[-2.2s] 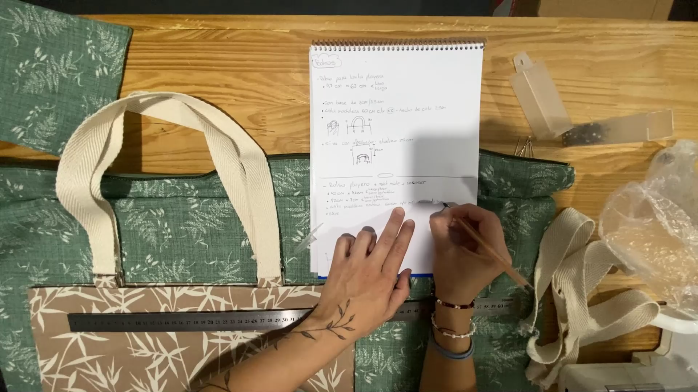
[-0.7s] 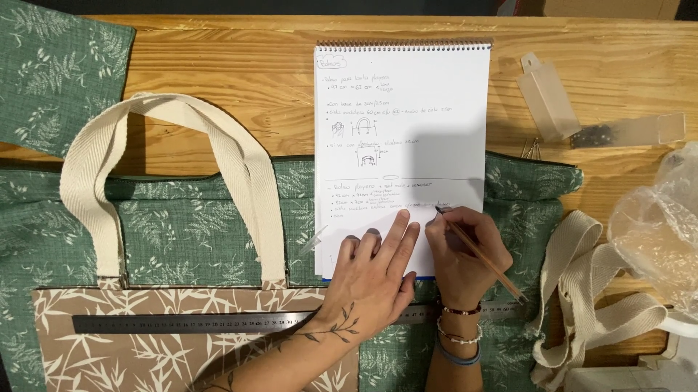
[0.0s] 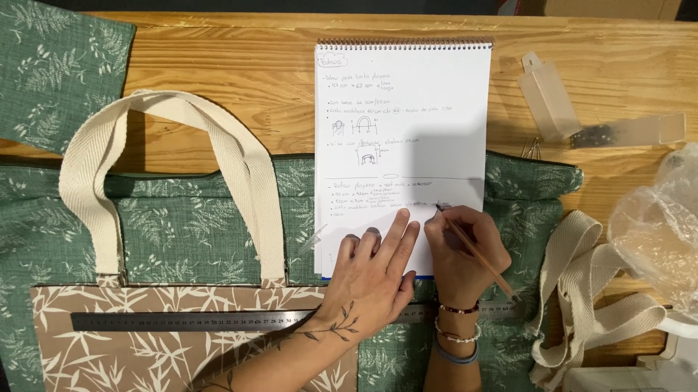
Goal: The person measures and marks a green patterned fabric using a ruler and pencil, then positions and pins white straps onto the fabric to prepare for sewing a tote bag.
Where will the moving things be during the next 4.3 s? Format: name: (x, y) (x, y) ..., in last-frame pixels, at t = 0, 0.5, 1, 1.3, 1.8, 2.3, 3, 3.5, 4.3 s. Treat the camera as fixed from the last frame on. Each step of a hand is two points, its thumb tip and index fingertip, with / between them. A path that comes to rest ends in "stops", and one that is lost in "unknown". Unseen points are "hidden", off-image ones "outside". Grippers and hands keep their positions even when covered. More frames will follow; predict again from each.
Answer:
wooden pencil: (477, 253) (493, 253) (525, 305) (486, 349) (473, 372) (473, 372) (499, 336) (493, 364) (493, 364)
long steel ruler: (294, 318) (294, 318) (294, 318) (294, 318) (294, 318) (294, 318) (294, 318) (299, 310) (488, 140)
brown leaf-print tote bag: (194, 340) (194, 340) (194, 340) (194, 340) (194, 340) (195, 387) outside outside outside
left hand: (415, 271)/(415, 221) (417, 273)/(416, 222) (377, 331)/(402, 285) (208, 362)/(212, 323) (113, 336)/(95, 304) (87, 338)/(87, 306) (30, 353)/(67, 329) (42, 335)/(61, 310) outside
right hand: (441, 215)/(445, 218) (449, 217)/(457, 217) (495, 350)/(499, 316) (470, 389)/(476, 376) outside outside (457, 342)/(478, 334) (379, 339)/(395, 322) (461, 340)/(462, 322)

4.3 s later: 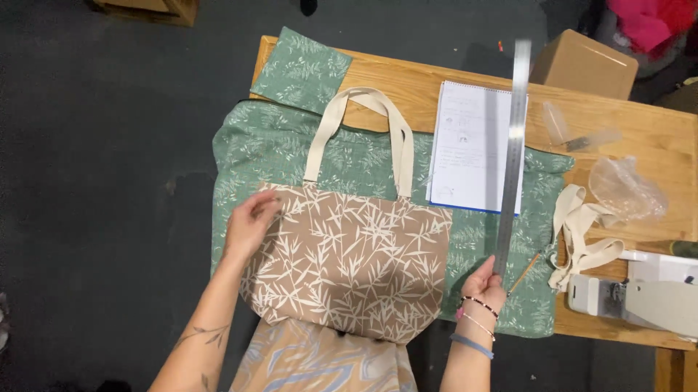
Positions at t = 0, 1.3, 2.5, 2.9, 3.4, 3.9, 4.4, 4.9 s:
long steel ruler: (514, 158) (484, 205) stops
brown leaf-print tote bag: (349, 259) (347, 274) (361, 324) (363, 299) (368, 306) (367, 296) (367, 296) (422, 372)
left hand: (281, 204)/(277, 191) (239, 295)/(249, 280) (274, 358)/(281, 350) (253, 354)/(253, 366) (255, 355)/(261, 346) (252, 360)/(263, 353) (257, 359)/(269, 356) outside
right hand: (499, 277)/(498, 269) (442, 288)/(444, 273) (473, 371)/outside (493, 380)/(495, 370) outside/(508, 380) outside/(507, 387) outside/(512, 382) outside

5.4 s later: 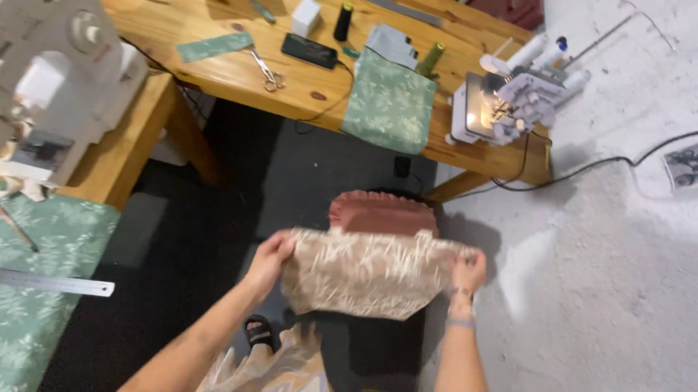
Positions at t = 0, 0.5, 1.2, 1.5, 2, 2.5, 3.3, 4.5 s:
wooden pencil: (17, 230) (17, 230) (17, 230) (17, 230) (17, 230) (17, 230) (17, 230) outside
long steel ruler: (33, 281) (33, 281) outside outside outside (162, 1) (204, 58) (204, 58)
brown leaf-print tote bag: (371, 272) (390, 243) (390, 243) (390, 243) (390, 243) (390, 243) hidden hidden
left hand: (292, 243)/(294, 238) (242, 310)/(244, 297) outside outside outside outside outside outside
right hand: (461, 252)/(473, 249) (332, 298)/(328, 299) (79, 295)/(88, 271) (12, 303)/(47, 279) (52, 209)/(70, 205) (192, 86)/(210, 91) (92, 121)/(97, 126) outside

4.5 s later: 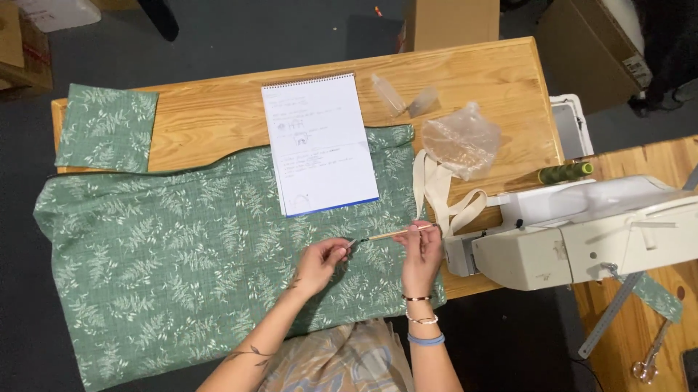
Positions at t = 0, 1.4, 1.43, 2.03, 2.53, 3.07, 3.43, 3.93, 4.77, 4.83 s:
wooden pencil: (393, 234) (381, 174) (380, 171) (368, 171) (397, 184) (429, 200) (451, 210) (466, 176) (454, 171) (454, 171)
spiral notebook: (320, 144) (320, 147) (320, 147) (312, 132) (501, 52) (516, 99) stops
clear plastic bag: (461, 142) (461, 142) (461, 142) (461, 142) (461, 142) (461, 142) (449, 132) (465, 141) (475, 132) (475, 132)
left hand: (343, 252)/(350, 246) (276, 180)/(265, 179) (278, 177)/(266, 177) (289, 178)/(273, 173) (457, 97)/(444, 74) (509, 128)/(495, 112) (469, 157)/(480, 124) (482, 116)/(485, 101) (277, 265)/(245, 235) (274, 266)/(245, 235)
right hand: (412, 228)/(413, 228) (364, 182)/(373, 192) (361, 181)/(373, 189) (367, 174)/(370, 184) (477, 242)/(463, 250) (445, 265)/(437, 269) (455, 217)/(439, 217) (456, 181)/(473, 168) (401, 190)/(412, 178) (405, 191)/(422, 177)

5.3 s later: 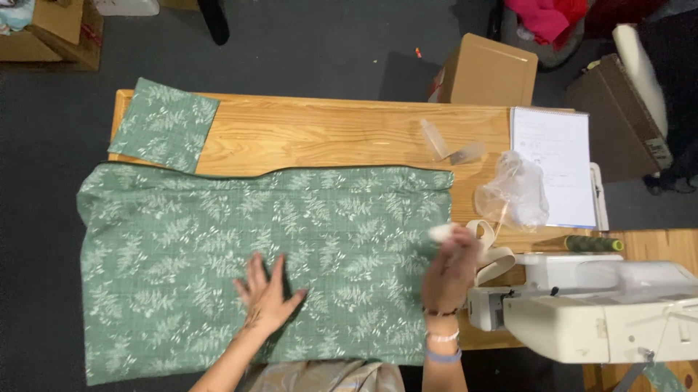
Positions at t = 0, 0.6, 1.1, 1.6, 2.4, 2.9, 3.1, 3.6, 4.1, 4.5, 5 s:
white webbing strap: (453, 234) (345, 279) (313, 279) (320, 271) (328, 327) (326, 309) (326, 311) (325, 303) (330, 320) (327, 324) (324, 315)
white webbing strap: (489, 259) (433, 273) (435, 248) (431, 254) (438, 268) stops
left hand: (310, 287)/(285, 252) (270, 317)/(269, 316) (198, 318)/(192, 301) (202, 293)/(184, 262) (267, 220)/(261, 207) (288, 201)/(273, 171) (259, 236)/(256, 216) (318, 306)/(319, 302) (322, 320)/(326, 320) (334, 313)/(331, 299) (319, 324)/(327, 325)
right hand: (436, 241)/(443, 233) (448, 253)/(442, 249) (427, 266)/(438, 262) (447, 262)/(443, 257) (394, 228)/(389, 222) (389, 210)/(413, 192) (392, 238)/(406, 226) (329, 308)/(329, 302) (345, 300)/(349, 281) (347, 300)/(347, 304) (329, 308)/(330, 318)

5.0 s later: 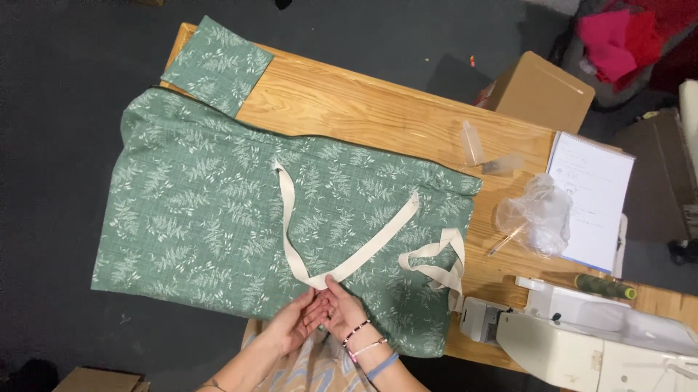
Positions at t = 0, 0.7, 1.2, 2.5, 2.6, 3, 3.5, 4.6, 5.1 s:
white webbing strap: (320, 282) (345, 229) (320, 246) (338, 286) (339, 290) (337, 295) (327, 315) (326, 291) (326, 295)
left hand: (313, 289)/(320, 293) (286, 205)/(298, 195) (267, 187)/(273, 177) (331, 259)/(330, 254) (322, 267)/(328, 259) (322, 278)/(330, 274) (321, 306)/(302, 312) (323, 198)/(332, 175) (321, 226)/(321, 197)
right hand: (326, 277)/(324, 286) (409, 232)/(403, 223) (358, 271)/(358, 261) (350, 288)/(350, 275) (349, 291)/(347, 281) (355, 295)/(353, 280) (367, 282)/(380, 284) (409, 203)/(406, 192) (422, 255)/(436, 236)

